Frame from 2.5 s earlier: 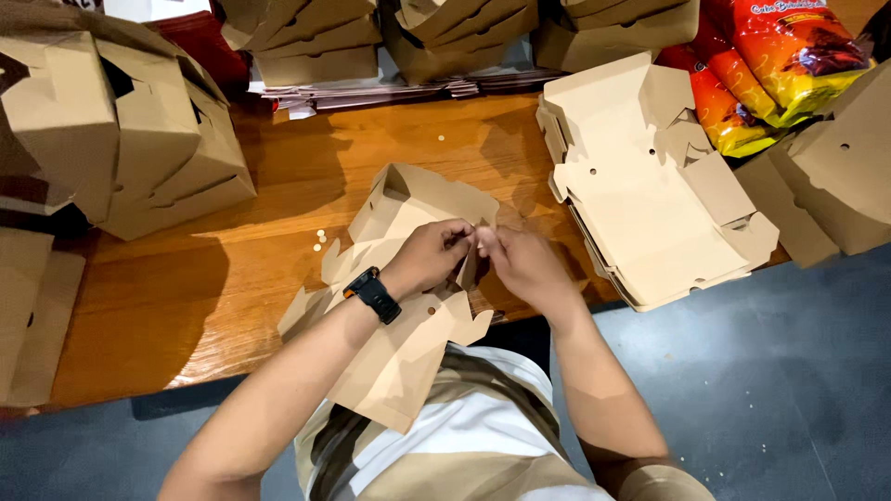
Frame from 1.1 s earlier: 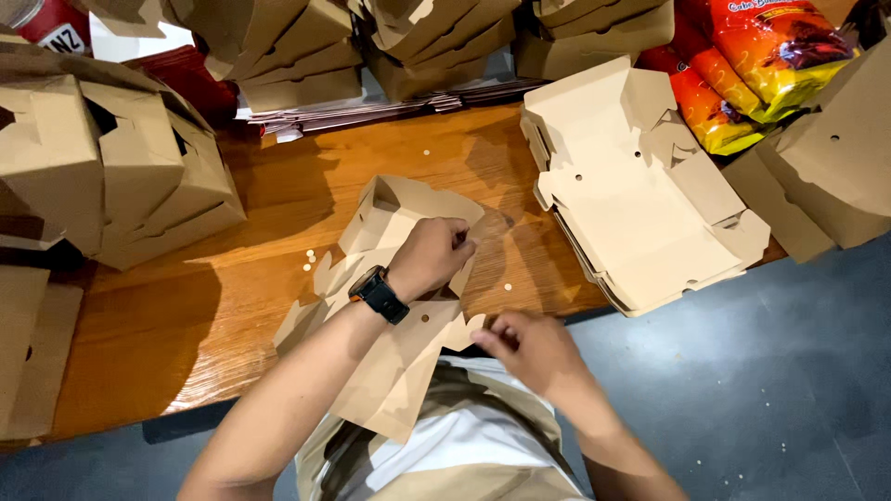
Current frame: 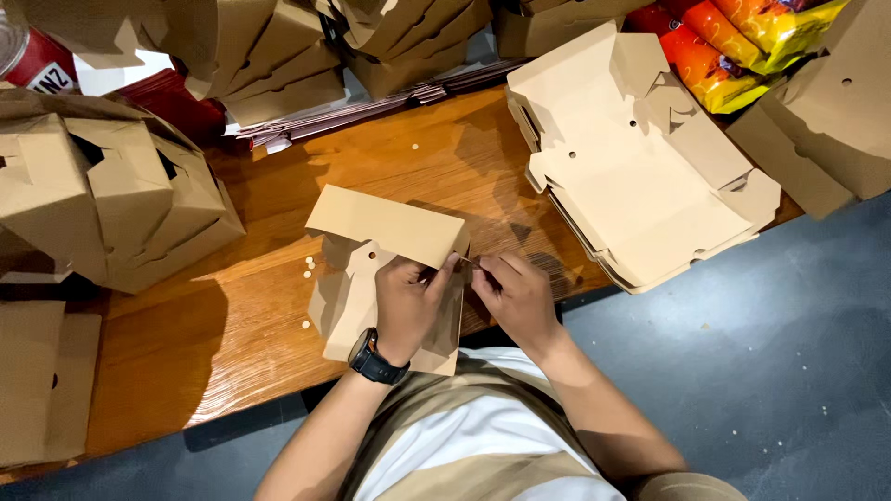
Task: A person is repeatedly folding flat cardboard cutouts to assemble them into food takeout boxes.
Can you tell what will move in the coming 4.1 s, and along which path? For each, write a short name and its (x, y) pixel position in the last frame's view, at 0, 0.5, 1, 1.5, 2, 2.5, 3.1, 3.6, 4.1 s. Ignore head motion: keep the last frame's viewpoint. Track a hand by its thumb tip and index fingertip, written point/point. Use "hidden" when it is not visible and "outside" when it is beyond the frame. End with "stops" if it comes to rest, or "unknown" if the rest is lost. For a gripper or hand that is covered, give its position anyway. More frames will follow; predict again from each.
brown cardboard takeout box: (387, 278) (387, 280) (379, 275) (399, 231) (373, 216) (360, 230) (351, 215) (334, 248) (337, 216)
left hand: (450, 253)/(452, 264) (456, 262)/(451, 263) (457, 259)/(451, 251) (439, 302)/(448, 291) (331, 293)/(338, 291) (464, 327)/(432, 280) (392, 285)/(387, 294) (405, 283)/(404, 281) (400, 283)/(399, 273)
right hand: (476, 267)/(477, 268) (475, 271)/(475, 275) (470, 270)/(468, 270) (467, 294)/(502, 283) (463, 292)/(465, 240) (444, 239)/(465, 221) (437, 248)/(439, 269) (409, 256)/(414, 265) (398, 258)/(409, 271)

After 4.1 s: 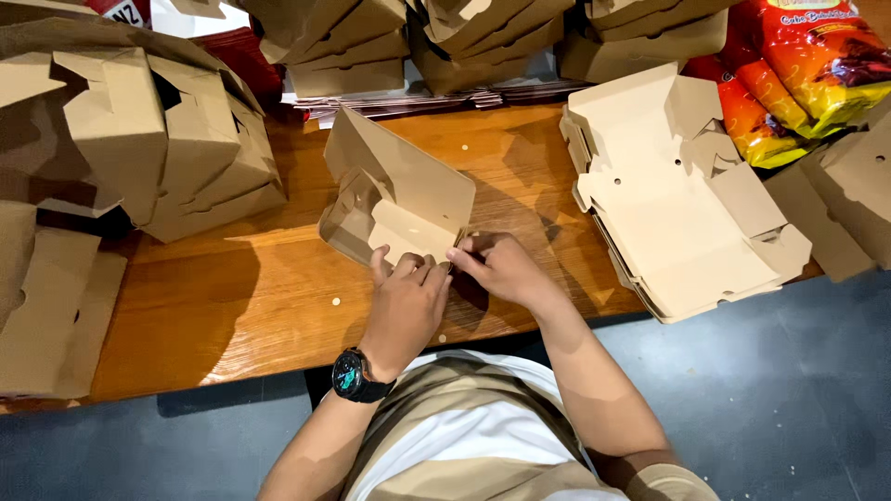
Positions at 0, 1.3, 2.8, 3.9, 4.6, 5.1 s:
brown cardboard takeout box: (397, 202) (711, 165) outside stops
brown cardboard takeout box blank: (678, 195) (678, 195) (669, 196) (758, 177) (545, 236) (455, 274)
left hand: (448, 277)/(447, 268) (462, 307)/(459, 291) (623, 306)/(643, 293) (606, 258)/(644, 243) (389, 311)/(422, 297) (318, 304)/(334, 288)
right hand: (449, 253)/(455, 267) (766, 282)/(728, 271) (788, 262)/(826, 242) outside (643, 162)/(655, 133) (574, 216)/(573, 219)

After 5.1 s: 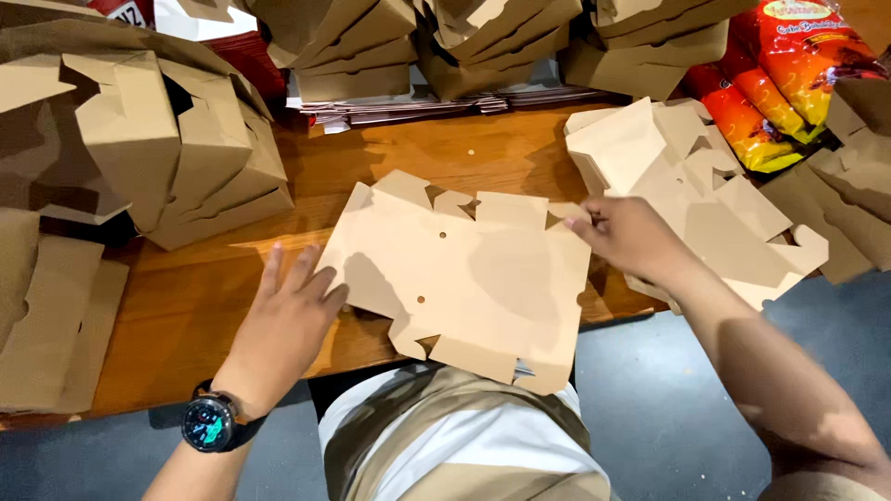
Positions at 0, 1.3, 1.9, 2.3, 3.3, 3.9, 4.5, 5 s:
brown cardboard takeout box blank: (459, 278) (441, 272) (440, 262) (440, 260) (431, 257) (421, 246) (417, 260) (417, 255)
left hand: (323, 311)/(339, 294) (541, 222)/(504, 235) (500, 256)/(497, 278) (499, 260)/(493, 283) (518, 269)/(513, 267) (507, 256)/(514, 223) (493, 197)/(490, 183) (497, 339)/(476, 321)
right hand: (578, 220)/(576, 223) (563, 290)/(562, 284) (556, 272)/(551, 277) (546, 267)/(542, 273) (538, 253)/(539, 266) (535, 244)/(528, 250) (564, 284)/(574, 293) (519, 316)/(539, 340)

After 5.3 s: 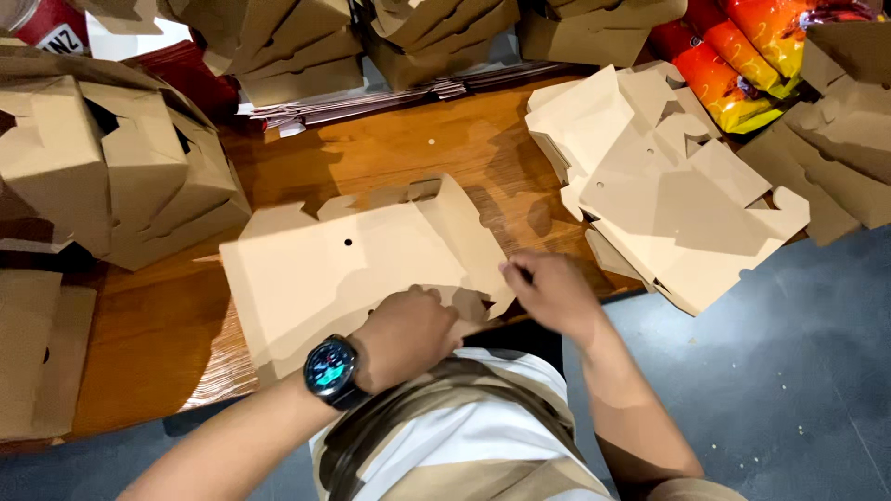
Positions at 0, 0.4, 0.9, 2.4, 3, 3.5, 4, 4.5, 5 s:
brown cardboard takeout box blank: (362, 276) (361, 271) (359, 275) (392, 307) (389, 308) (388, 308) (392, 310) (404, 284) (405, 272)
left hand: (460, 331)/(441, 327) (436, 277)/(419, 291) (428, 255)/(421, 265) (461, 258)/(472, 242) (466, 258)/(475, 241) (460, 255)/(469, 250) (481, 262)/(476, 261) (468, 227)/(460, 239) (457, 229)/(454, 251)
right hand: (503, 269)/(507, 283) (515, 253)/(517, 266) (501, 237)/(498, 273) (474, 252)/(480, 269) (479, 239)/(487, 260) (469, 242)/(481, 263) (479, 237)/(481, 271) (483, 325)/(495, 322) (497, 250)/(490, 249)

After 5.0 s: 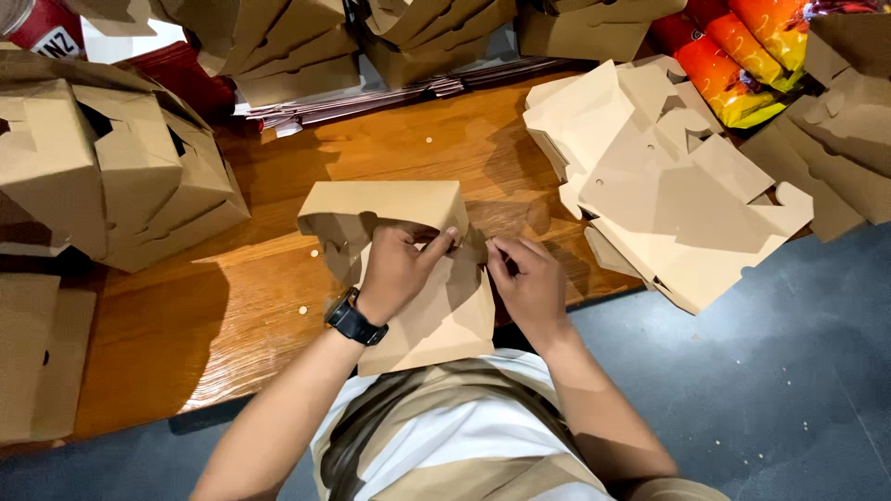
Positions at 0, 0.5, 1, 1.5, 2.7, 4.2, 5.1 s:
brown cardboard takeout box blank: (401, 271) (401, 270) (399, 273) (396, 269) (395, 237) (431, 198) (433, 184)
left hand: (453, 227)/(450, 250) (456, 230)/(451, 250) (453, 231)/(453, 248) (457, 225)/(444, 250) (322, 304)/(328, 302) (427, 289)/(427, 289) (433, 273)/(438, 275)
right hand: (494, 249)/(487, 247) (485, 240)/(481, 244) (470, 238)/(473, 241) (465, 240)/(468, 247) (567, 171)/(528, 167) (471, 268)/(469, 270) (469, 254)/(466, 259)

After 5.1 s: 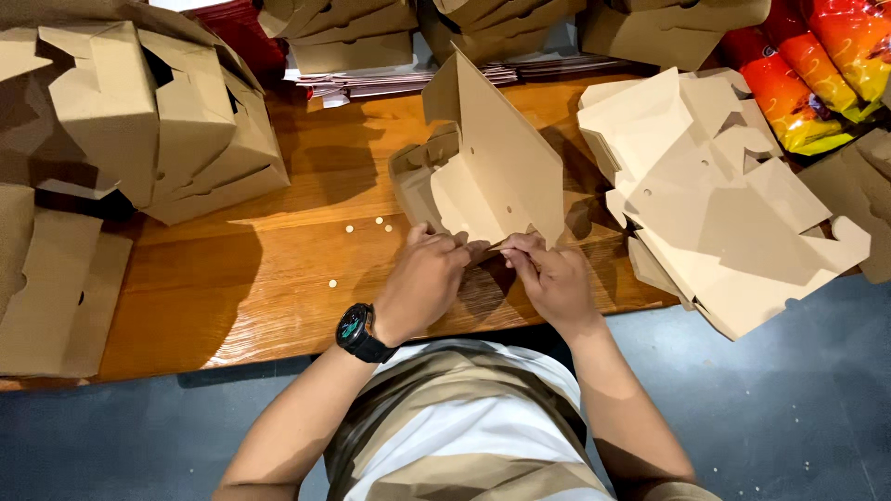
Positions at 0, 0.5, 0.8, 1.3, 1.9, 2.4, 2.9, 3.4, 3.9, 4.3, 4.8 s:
brown cardboard takeout box blank: (480, 174) (478, 174) (477, 173) (468, 171) (532, 177) (505, 191) (480, 211) (518, 213) outside outside outside
left hand: (467, 264)/(472, 267) (458, 273)/(465, 267) (459, 272)/(469, 259) (475, 264)/(479, 258) (502, 258)/(499, 247) (448, 189)/(421, 130) (420, 199)/(432, 170) (453, 176)/(477, 166) (768, 91)/(790, 38) outside (852, 204)/outside
right hand: (507, 250)/(504, 254) (497, 249)/(502, 252) (498, 256)/(496, 242) (499, 249)/(487, 240) (551, 271)/(592, 231) (554, 207)/(570, 191) (575, 209)/(597, 181) (571, 274)/(569, 270) outside outside outside

